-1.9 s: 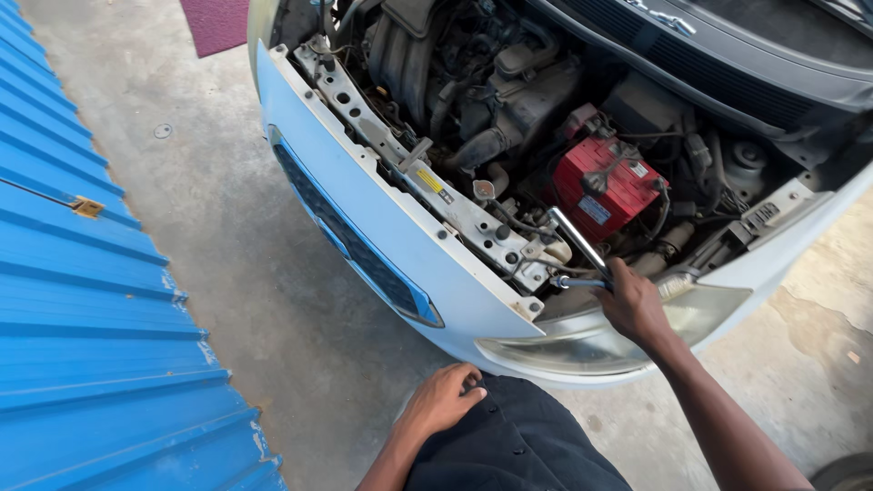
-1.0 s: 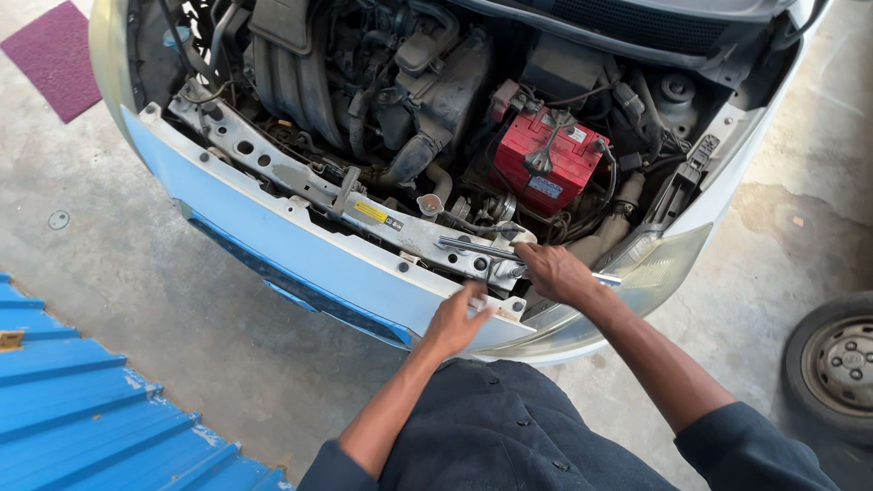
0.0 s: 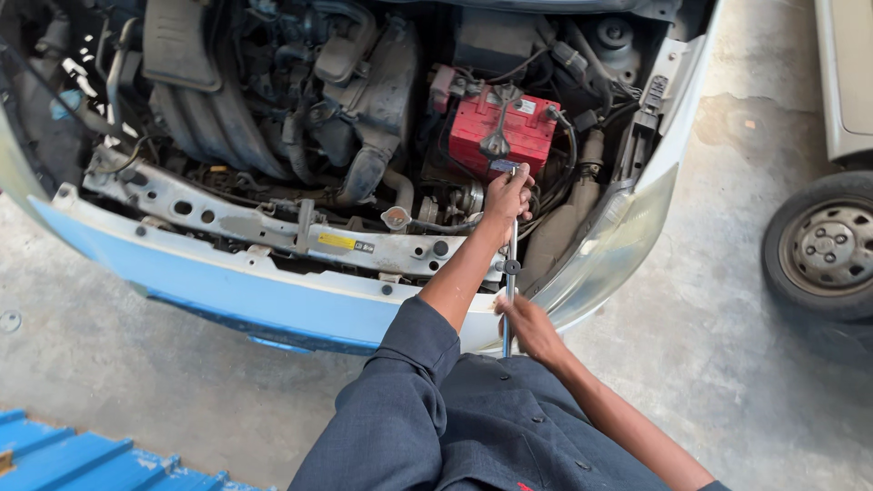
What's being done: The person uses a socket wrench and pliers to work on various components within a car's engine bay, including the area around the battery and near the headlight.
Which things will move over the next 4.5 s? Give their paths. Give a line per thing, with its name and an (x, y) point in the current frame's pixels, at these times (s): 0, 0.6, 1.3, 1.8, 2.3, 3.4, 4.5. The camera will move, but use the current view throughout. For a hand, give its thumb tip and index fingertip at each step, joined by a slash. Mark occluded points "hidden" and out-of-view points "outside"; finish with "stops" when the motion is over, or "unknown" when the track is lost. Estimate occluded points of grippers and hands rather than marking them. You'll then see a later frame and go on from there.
chrome T-handle socket wrench: (511, 266) (529, 244) (517, 252) (517, 267) (512, 260) (530, 255) (511, 249)
left hand: (525, 167)/(528, 186) (517, 195)/(508, 206) (469, 230)/(462, 237) (526, 276)/(500, 264) (494, 274)/(501, 256) (511, 227)/(485, 183) (519, 286)/(532, 283)
right hand: (504, 300)/(502, 317) (530, 238)/(527, 231) (551, 271)/(567, 272) (494, 319)/(490, 298) (540, 256)/(552, 247) (551, 266)/(551, 289) (523, 253)/(495, 236)

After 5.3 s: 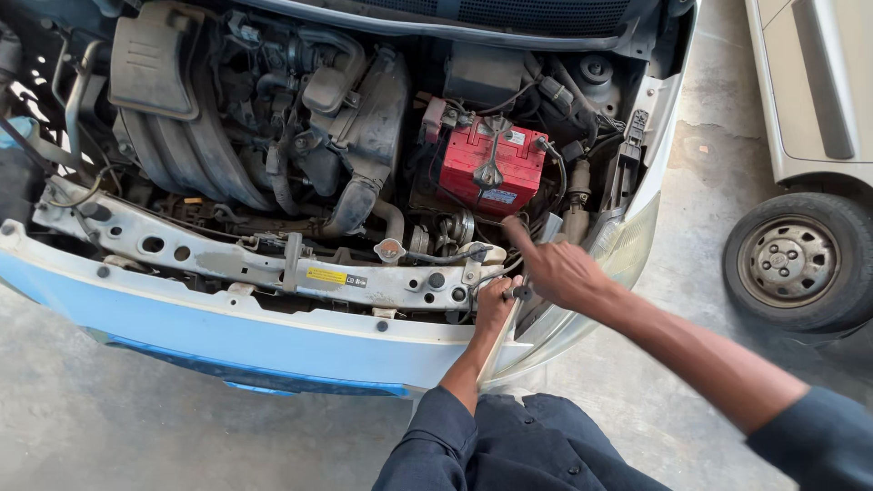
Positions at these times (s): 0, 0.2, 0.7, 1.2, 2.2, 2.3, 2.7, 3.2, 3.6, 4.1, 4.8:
left hand: (518, 282)/(508, 293) (514, 286)/(513, 289) (514, 280)/(503, 295) (504, 299)/(499, 284) (411, 223)/(424, 245) (414, 221)/(426, 243) (442, 234)/(455, 258) (457, 228)/(461, 248) (473, 218)/(470, 239) (531, 315)/(538, 314) (511, 305)/(538, 330)
right hand: (534, 267)/(512, 233) (532, 306)/(503, 283) (491, 284)/(493, 245) (503, 297)/(532, 294) (535, 309)/(548, 326) (541, 309)/(553, 329) (542, 335)/(571, 335) (534, 342)/(557, 350) (523, 340)/(541, 351) (539, 335)/(545, 329) (466, 253)/(485, 245)

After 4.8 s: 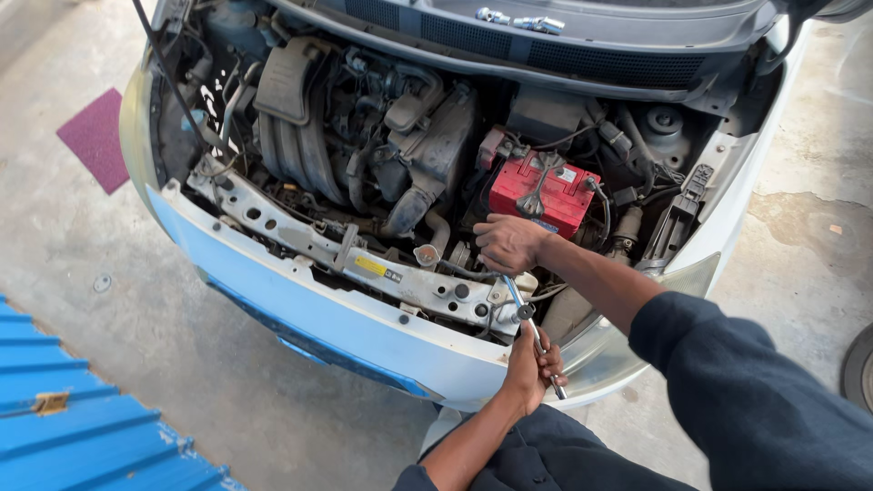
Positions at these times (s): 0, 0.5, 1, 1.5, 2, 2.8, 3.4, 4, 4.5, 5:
chrome T-handle socket wrench: (524, 311) (525, 313) (534, 313) (541, 307) (541, 266) (523, 269) (512, 277) stops
left hand: (519, 319)/(541, 349) (521, 318)/(538, 349) (529, 332)/(547, 353) (494, 345)/(501, 350) (499, 339)/(503, 341) (537, 320)/(545, 324) (526, 313)/(528, 334) (525, 318)/(517, 334) (499, 308)/(483, 318) (484, 297)/(472, 316)
right hand: (484, 261)/(504, 258) (493, 253)/(510, 255) (513, 309)/(527, 253) (525, 306)/(534, 294) (526, 261)/(529, 257) (511, 259)/(513, 250) (481, 218)/(492, 208) (500, 205)/(521, 215) (550, 211)/(565, 231) (540, 225)/(562, 241)

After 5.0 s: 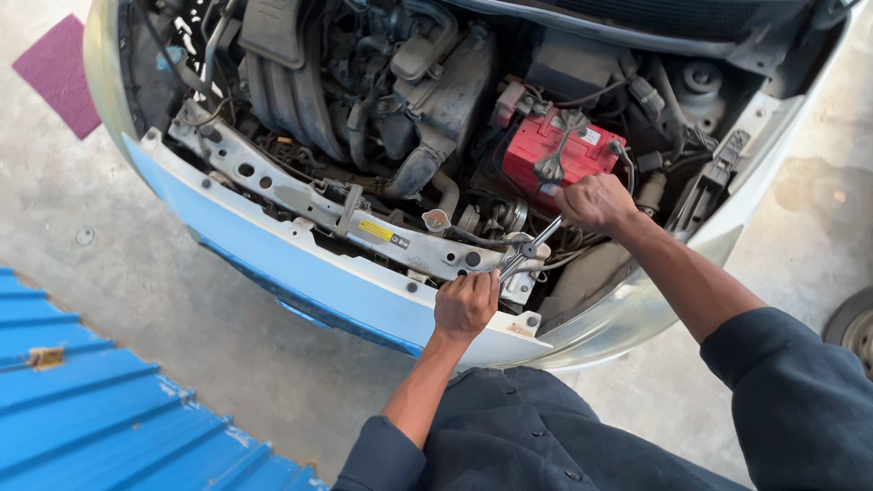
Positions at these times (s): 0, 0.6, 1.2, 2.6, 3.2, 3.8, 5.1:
chrome T-handle socket wrench: (528, 250) (522, 251) (528, 250) (524, 261) (524, 260) (526, 258) (548, 272)
left hand: (495, 272)/(481, 291) (475, 227)/(458, 239) (431, 203)/(439, 226) (475, 224)/(489, 244) (531, 286)/(545, 315) (537, 287)/(542, 312) (529, 314)/(540, 322)
right hand: (555, 193)/(578, 211) (593, 228)/(597, 266) (565, 275)/(599, 276) (546, 310)/(545, 329) (504, 216)/(511, 206) (507, 208)/(518, 201) (519, 263)/(535, 256)

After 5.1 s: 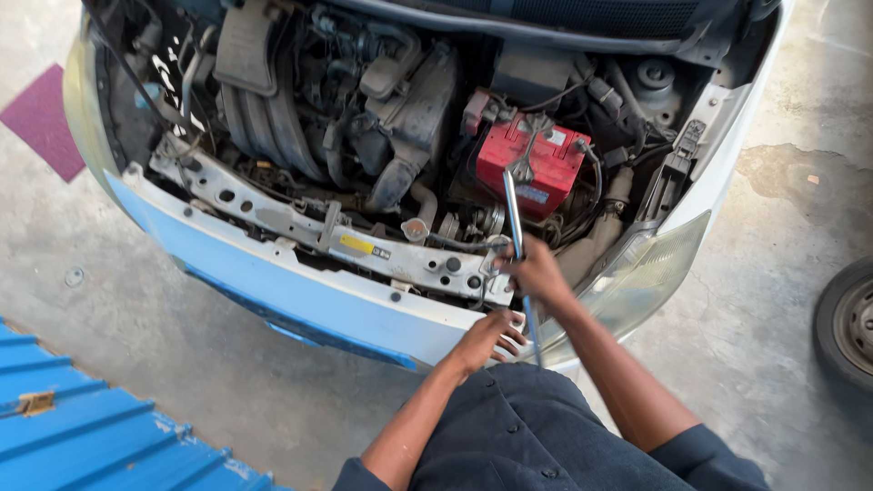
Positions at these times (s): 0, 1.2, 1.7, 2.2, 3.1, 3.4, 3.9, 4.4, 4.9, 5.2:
chrome T-handle socket wrench: (522, 269) (561, 270) (545, 268) (530, 273) (540, 260) (536, 258) (536, 259) (539, 260) (543, 260) (547, 262)
left hand: (508, 311)/(521, 320) (507, 309)/(506, 298) (497, 294)/(502, 275) (506, 264)/(516, 271) (534, 307)/(529, 337) (523, 303)/(512, 334) (520, 301)/(505, 332) (517, 300)/(499, 330) (518, 301)/(502, 331) (540, 314)/(536, 339)
right hand: (495, 263)/(509, 255) (538, 265)/(548, 258) (525, 266)/(531, 261) (512, 252)/(523, 257) (531, 203)/(553, 213) (534, 197)/(551, 213) (541, 199)/(551, 215) (549, 201)/(558, 217) (555, 202)/(563, 215) (523, 263)/(537, 261)

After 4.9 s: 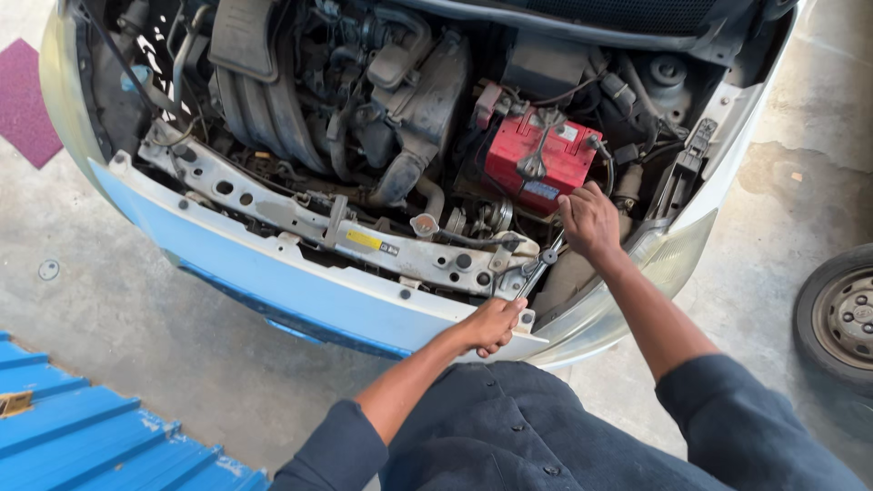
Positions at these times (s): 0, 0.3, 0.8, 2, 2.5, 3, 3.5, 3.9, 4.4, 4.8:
chrome T-handle socket wrench: (548, 255) (551, 257) (550, 263) (667, 177) (669, 173) (674, 179) (676, 188) (684, 184) stops
left hand: (523, 297)/(507, 326) (544, 309)/(540, 334) (544, 330)/(547, 344) (533, 333)/(538, 340) (536, 332)/(541, 339) (535, 328)/(540, 335) (532, 324)/(538, 330) (529, 325)/(532, 332) (712, 226)/(713, 229) (672, 237)/(684, 239)
right hand: (560, 197)/(567, 211) (526, 258)/(540, 256) (531, 259)/(544, 262) (655, 188)/(664, 179) (659, 186)/(666, 177) (656, 193)/(659, 177) (656, 177)/(681, 150) (696, 185)/(666, 179) (695, 169)/(670, 166) (654, 128)/(676, 142)

